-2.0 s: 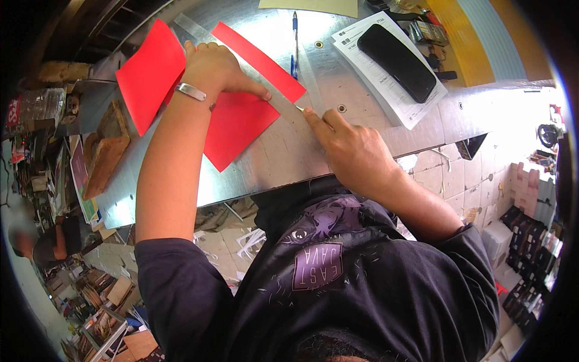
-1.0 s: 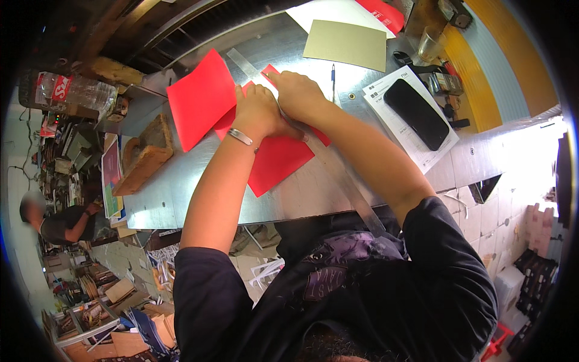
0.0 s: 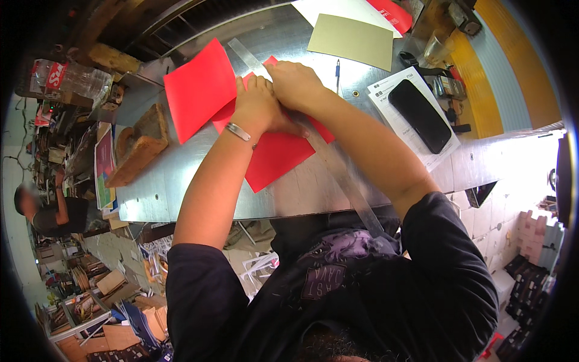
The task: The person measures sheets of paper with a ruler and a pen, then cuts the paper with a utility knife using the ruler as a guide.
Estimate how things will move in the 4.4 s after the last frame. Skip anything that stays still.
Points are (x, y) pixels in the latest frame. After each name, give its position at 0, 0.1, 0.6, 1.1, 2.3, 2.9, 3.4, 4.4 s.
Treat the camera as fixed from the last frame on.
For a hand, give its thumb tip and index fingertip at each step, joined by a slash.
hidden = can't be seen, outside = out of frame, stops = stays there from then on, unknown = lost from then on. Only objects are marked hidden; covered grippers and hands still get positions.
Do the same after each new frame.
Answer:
long steel ruler: (315, 138) (314, 138) (314, 138) (311, 138) (323, 124) (335, 91) (320, 129) (306, 150)
red paper sheet with white back: (275, 138) (275, 138) (274, 136) (276, 131) (282, 154) (272, 160) (286, 149) (278, 146)
yellow utility knife: hidden hidden hidden (373, 67) (402, 85) stops
left hand: (303, 141)/(271, 85) (303, 140)/(272, 85) (299, 141)/(274, 87) (299, 140)/(264, 98) (294, 220)/(287, 185) (214, 156)/(207, 142) (257, 133)/(234, 113) (272, 122)/(249, 99)
right hand: (274, 87)/(279, 86) (274, 87)/(278, 87) (276, 87)/(278, 84) (378, 90)/(366, 67) (396, 211)/(384, 171) (398, 211)/(394, 165) (383, 224)/(378, 185) (393, 167)/(394, 130)

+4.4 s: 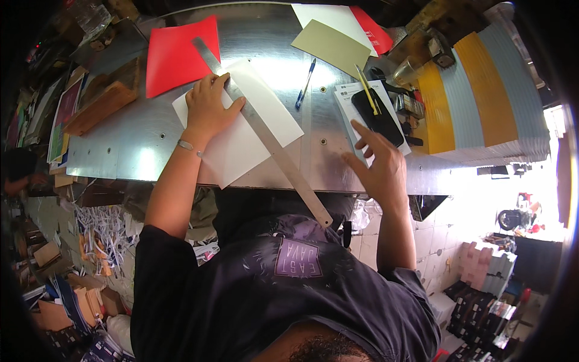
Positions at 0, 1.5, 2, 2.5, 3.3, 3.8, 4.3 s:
blue ballpoint pen: (306, 84) (307, 173) (299, 184) (299, 185) (304, 185) stops
left hand: (240, 100)/(226, 74) (243, 106)/(224, 76) (236, 93)/(208, 61) (238, 94)/(221, 65) (249, 115)/(222, 67) unknown
right hand: (347, 158)/(354, 125) (306, 207)/(307, 166) (306, 207)/(299, 170) (307, 207)/(299, 172) (314, 202)/(303, 169) (317, 198)/(304, 169) (318, 197)/(305, 169)

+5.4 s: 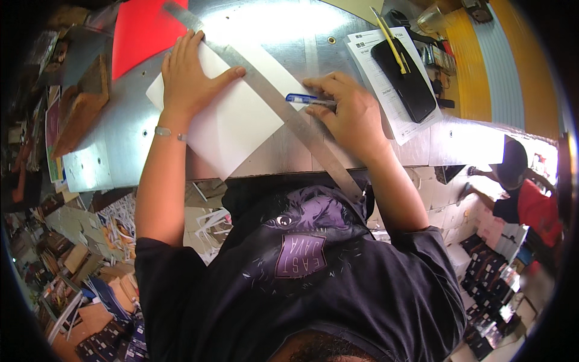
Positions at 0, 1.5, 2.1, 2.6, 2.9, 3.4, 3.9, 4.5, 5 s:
long steel ruler: (276, 100) (278, 100) (277, 100) (276, 99) (277, 100) (274, 98) (260, 82) (263, 76) (263, 75)
red paper sheet with white back: (233, 105) (230, 100) (229, 99) (229, 98) (228, 100) (227, 98) (234, 99) (238, 92) (238, 90)
blue ballpoint pen: (314, 100) (311, 99) (310, 104) (305, 91) (299, 89) (287, 85) (224, 13) stops
left hand: (239, 72)/(198, 33) (242, 69)/(202, 27) (239, 68)/(201, 28) (240, 68)/(201, 27) (240, 69)/(201, 27) (240, 69)/(200, 28) (243, 67)/(206, 37) (248, 65)/(210, 35) (247, 65)/(211, 34)
right hand: (310, 110)/(308, 85) (304, 106)/(301, 85) (303, 109)/(301, 91) (302, 102)/(306, 92) (302, 101)/(310, 90) (297, 99)/(302, 81) (232, 30)/(229, 13) (227, 23)/(226, 14) (230, 18)/(223, 16)

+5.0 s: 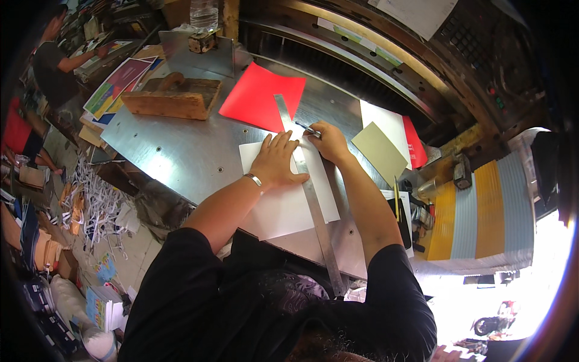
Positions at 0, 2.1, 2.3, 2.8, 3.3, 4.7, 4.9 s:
long steel ruler: (309, 190) (307, 208) (307, 208) (309, 204) stops
red paper sheet with white back: (286, 190) (273, 192) (273, 191) (276, 191) stops
blue ballpoint pen: (309, 130) (322, 250) stops
left hand: (304, 177)/(295, 141) (291, 171)/(288, 136) (291, 172)/(288, 136) (290, 167)/(283, 134) (289, 166)/(282, 135) (291, 167)/(288, 136) (292, 169)/(291, 139)
right hand: (310, 138)/(307, 134) (321, 264)/(326, 242) (322, 263)/(326, 242) (325, 263)/(327, 243) stops

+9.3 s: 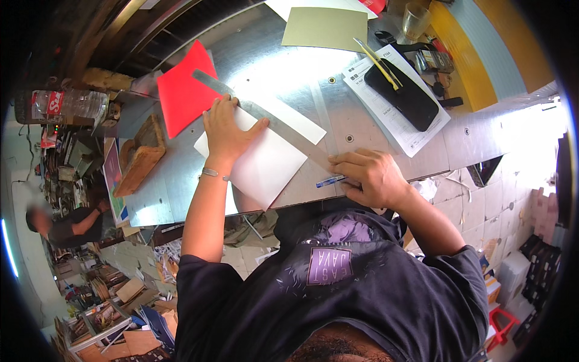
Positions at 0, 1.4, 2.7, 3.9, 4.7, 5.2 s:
blue ballpoint pen: (335, 179) (339, 185) (255, 70) (288, 95) (364, 140) (353, 174)
left hand: (264, 123)/(233, 101) (283, 140)/(235, 99) (286, 141)/(236, 104) (285, 140)/(235, 102) (281, 137)/(233, 101) (282, 129)/(235, 98)
right hand: (350, 185)/(336, 170) (350, 185)/(337, 170) (243, 73)/(247, 75) (282, 103)/(297, 104) (344, 147)/(338, 129) (365, 190)/(342, 168)

